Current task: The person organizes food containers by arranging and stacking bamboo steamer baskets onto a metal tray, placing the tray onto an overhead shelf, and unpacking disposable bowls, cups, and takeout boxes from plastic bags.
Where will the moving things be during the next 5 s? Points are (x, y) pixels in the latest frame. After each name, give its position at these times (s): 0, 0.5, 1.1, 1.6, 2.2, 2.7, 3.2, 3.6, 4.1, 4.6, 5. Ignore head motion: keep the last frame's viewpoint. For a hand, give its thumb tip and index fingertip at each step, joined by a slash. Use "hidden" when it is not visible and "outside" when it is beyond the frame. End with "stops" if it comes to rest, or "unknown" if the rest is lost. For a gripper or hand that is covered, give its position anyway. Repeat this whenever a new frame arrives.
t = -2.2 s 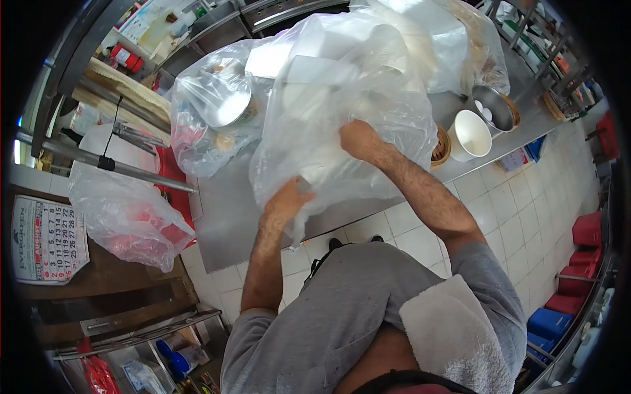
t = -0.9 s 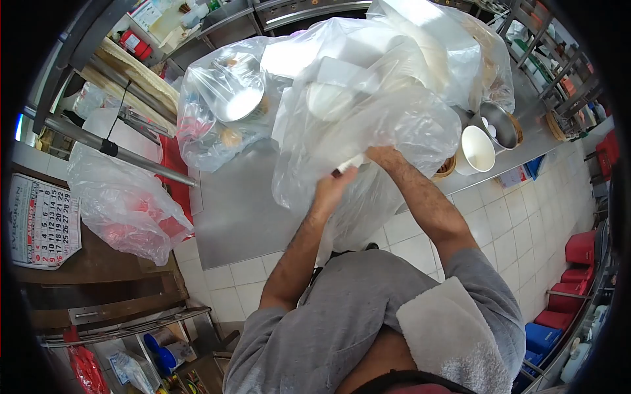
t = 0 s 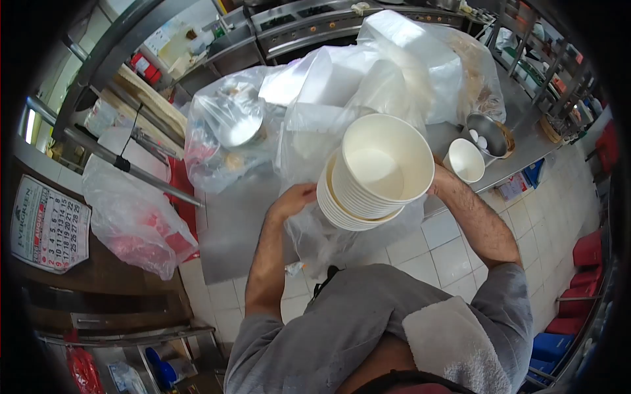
large clear plastic bag: (350, 158) (356, 162) (356, 162) (356, 162) (356, 162) (356, 162) (356, 162) (356, 152) (346, 139) (344, 139) (351, 151)
stack of small white paper bowls: (383, 165) (350, 176) (373, 186) (268, 137) hidden hidden hidden hidden hidden hidden hidden
stack of wide white paper bowls: (350, 202) (370, 141) (368, 129) (391, 120) hidden hidden hidden hidden hidden hidden hidden
stack of tall white paper tubs: hidden hidden hidden hidden hidden hidden hidden hidden (314, 149) (319, 167) (337, 196)
left hand: (316, 187)/(319, 185) (331, 176)/(319, 146) (371, 209)/(342, 163) (246, 189)/(220, 149) unknown
right hand: (385, 166)/(379, 159) (374, 151)/(372, 131) (402, 132)/(390, 108) (415, 114)/(398, 95) unknown

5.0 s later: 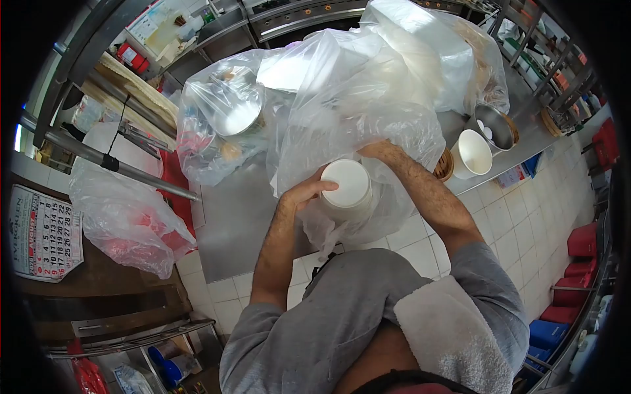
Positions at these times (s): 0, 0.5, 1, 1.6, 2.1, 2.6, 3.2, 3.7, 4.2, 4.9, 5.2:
stack of tall white paper tubs: (346, 189) (350, 192) (373, 201) hidden hidden hidden hidden hidden hidden hidden hidden
left hand: (336, 182)/(334, 169) (316, 187)/(325, 186) (347, 226)/(341, 197) unknown
right hand: (349, 136)/(344, 122) (370, 198)/(371, 173) (419, 218)/(406, 181) unknown

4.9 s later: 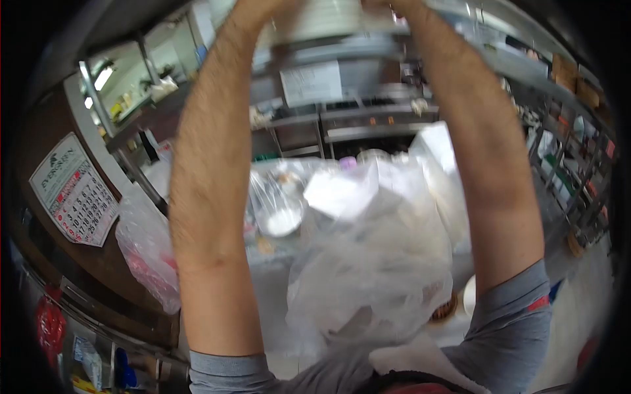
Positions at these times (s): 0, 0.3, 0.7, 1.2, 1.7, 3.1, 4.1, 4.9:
large clear plastic bag: (370, 276) (370, 276) (378, 275) (373, 249) (368, 246) (370, 269) (363, 261) (385, 264)
stack of white takeout boxes with red print: (340, 192) (340, 192) (340, 192) (340, 192) (338, 193) (358, 248) (356, 246) (382, 250)

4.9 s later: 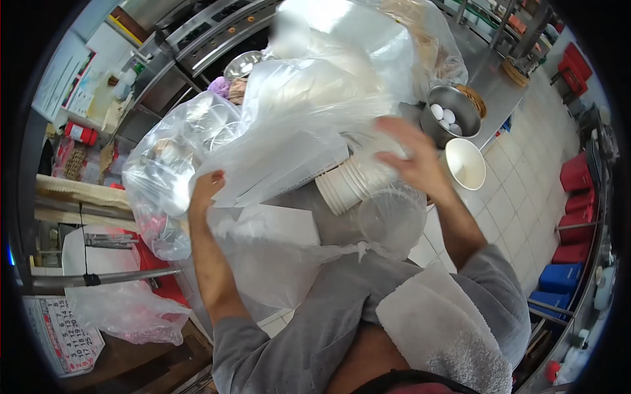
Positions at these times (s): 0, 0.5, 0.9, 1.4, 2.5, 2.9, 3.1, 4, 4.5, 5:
large clear plastic bag: (311, 163) (307, 174) (307, 174) (307, 174) (317, 225) (292, 250) (293, 256) (247, 233) (271, 197) (265, 199)
single white paper tub: (462, 164) (457, 159) (441, 156) (443, 162) stops
stack of white takeout boxes with red print: (286, 167) (286, 167) (286, 167) (272, 168) (231, 144) (197, 221) (176, 279) (193, 329) (202, 321) (207, 318)
left hand: (220, 181)/(221, 173) (233, 213)/(229, 180) (263, 210)/(250, 192) (274, 198)/(262, 175) (188, 159)/(187, 142) (203, 283)/(193, 258) (175, 317)/(165, 291) (227, 349)/(219, 348) (229, 347)/(221, 340) (254, 347)/(236, 358)
right hand: (386, 153)/(387, 127) (447, 176)/(465, 164) (439, 178)/(452, 162) (437, 183)/(471, 168) (344, 187)/(342, 176) (359, 187)/(332, 186) (349, 195)/(318, 189) (221, 298)/(221, 291) (306, 218)/(300, 203) (288, 188)/(283, 169)

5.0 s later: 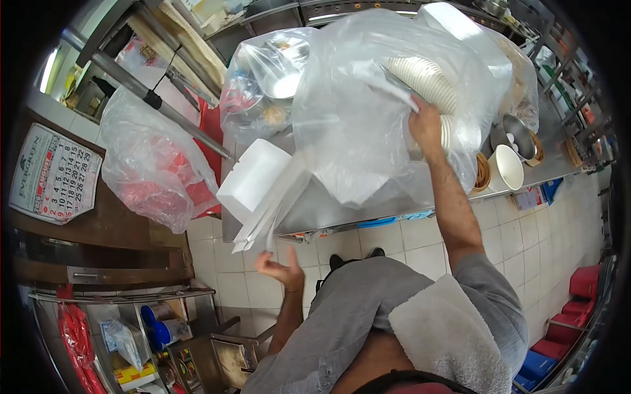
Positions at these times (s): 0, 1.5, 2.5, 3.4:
large clear plastic bag: (389, 108) (377, 111) stops
stack of white takeout boxes with red print: (261, 187) (201, 146) (269, 182) (265, 174)
stack of plain white takeout boxes: (350, 172) (350, 172) (350, 172) (320, 151)
left hand: (288, 245)/(263, 247) (223, 225)/(210, 216) (224, 237)/(220, 189) (255, 234)/(246, 216)
right hand: (411, 110)/(413, 96) (225, 62)/(230, 47) (285, 196)/(293, 173) (289, 180)/(287, 164)

